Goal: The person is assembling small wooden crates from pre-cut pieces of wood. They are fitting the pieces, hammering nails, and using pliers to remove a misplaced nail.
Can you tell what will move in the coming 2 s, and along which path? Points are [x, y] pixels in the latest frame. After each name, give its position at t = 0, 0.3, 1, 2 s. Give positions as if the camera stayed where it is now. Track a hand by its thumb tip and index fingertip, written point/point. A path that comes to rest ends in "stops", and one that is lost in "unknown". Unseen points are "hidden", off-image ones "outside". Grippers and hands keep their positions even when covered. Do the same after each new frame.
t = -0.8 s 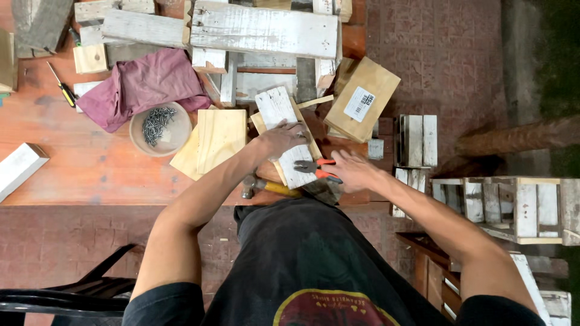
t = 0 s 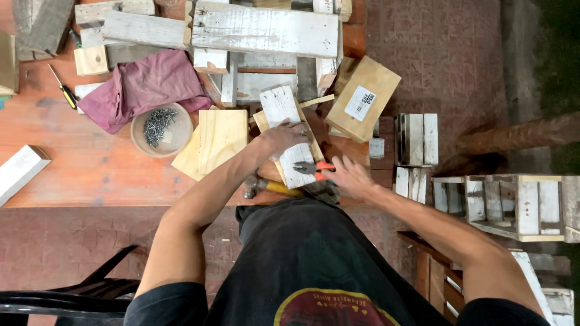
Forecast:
white painted wooden plank: [288, 137] [289, 137] [286, 137] [276, 146]
orange-handled pliers: [317, 169] [317, 170] [318, 166] [342, 151]
left hand: [273, 158]/[307, 141] [275, 158]/[307, 142] [273, 158]/[305, 139] [282, 174]/[294, 137]
right hand: [338, 183]/[331, 175] [336, 184]/[330, 177] [336, 176]/[331, 170] [344, 178]/[344, 162]

